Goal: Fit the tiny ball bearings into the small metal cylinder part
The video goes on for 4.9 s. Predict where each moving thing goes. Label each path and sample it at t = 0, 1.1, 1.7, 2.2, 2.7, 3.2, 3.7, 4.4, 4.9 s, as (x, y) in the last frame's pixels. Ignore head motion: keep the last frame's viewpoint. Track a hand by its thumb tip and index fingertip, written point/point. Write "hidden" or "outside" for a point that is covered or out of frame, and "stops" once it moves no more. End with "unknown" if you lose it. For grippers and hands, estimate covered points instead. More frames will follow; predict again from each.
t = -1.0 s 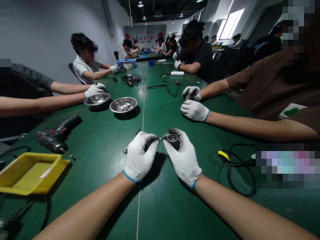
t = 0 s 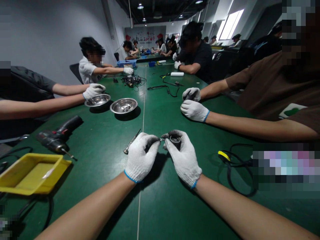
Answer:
small metal cylinder part: (175, 141) (174, 143) (174, 145) (174, 145) (173, 143) (171, 144) (170, 146) stops
tiny ball bearing: (161, 139) (161, 140) (162, 140) (161, 140) (163, 141) (168, 144) hidden hidden hidden
left hand: (156, 141)/(159, 142) (157, 142)/(159, 143) (158, 141)/(160, 143) (157, 142)/(160, 143) (158, 142)/(161, 144) (165, 145)/(167, 145) (167, 147)/(170, 147) stops
right hand: (165, 139)/(170, 135) (165, 141)/(166, 139) (162, 141)/(162, 140) (162, 143)/(162, 139) (168, 147)/(169, 132) (166, 151)/(165, 134) (166, 157)/(163, 136) stops

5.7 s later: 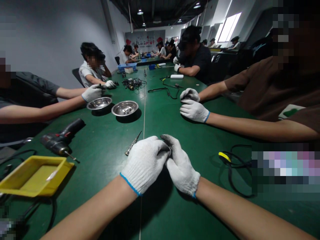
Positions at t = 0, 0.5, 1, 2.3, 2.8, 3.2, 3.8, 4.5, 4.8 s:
small metal cylinder part: (169, 151) (171, 148) (171, 147) (175, 144) (170, 158) stops
left hand: (165, 151)/(168, 154) (166, 152)/(170, 155) (163, 146)/(172, 143) (158, 143)/(159, 144) stops
right hand: (166, 158)/(160, 137) (168, 156)/(164, 135) (166, 153)/(166, 134) (165, 139)/(163, 139) (159, 141)/(161, 149) (159, 142)/(162, 150) (159, 143)/(163, 149) (161, 140)/(164, 148) (160, 140)/(164, 148)

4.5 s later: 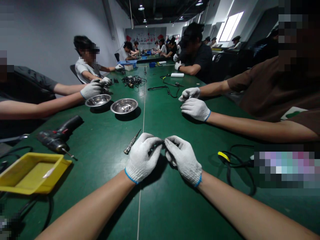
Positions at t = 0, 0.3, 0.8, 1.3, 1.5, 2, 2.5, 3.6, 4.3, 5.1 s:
small metal cylinder part: (170, 156) (169, 155) (170, 154) (171, 144) (170, 145) (167, 146) (166, 147) (165, 146) (166, 147) (167, 149)
left hand: (159, 144)/(162, 141) (160, 143)/(160, 142) (159, 144)/(160, 142) (161, 142)/(163, 145) (161, 143)/(164, 145) (160, 142)/(161, 145) (159, 144)/(160, 149) (164, 145)/(156, 147) (169, 147)/(168, 145) (161, 145)/(166, 147)
right hand: (160, 139)/(164, 147) (160, 139)/(164, 147) (162, 140)/(163, 146) (166, 150)/(166, 133) (165, 151)/(165, 134) (156, 151)/(163, 129) (154, 152)/(161, 129) (158, 151)/(161, 132) (161, 153)/(160, 133) (164, 151)/(159, 135)

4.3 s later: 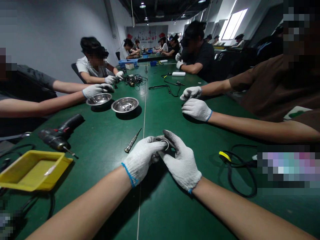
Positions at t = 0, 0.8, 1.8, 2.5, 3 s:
small metal cylinder part: (166, 146) (168, 148) (169, 154) stops
left hand: (169, 146)/(168, 144) (162, 144)/(167, 146) (161, 143)/(161, 141) stops
right hand: (162, 152)/(161, 132) (164, 150)/(160, 134) (161, 137)/(160, 144) (161, 138)/(161, 147) (162, 138)/(162, 148)

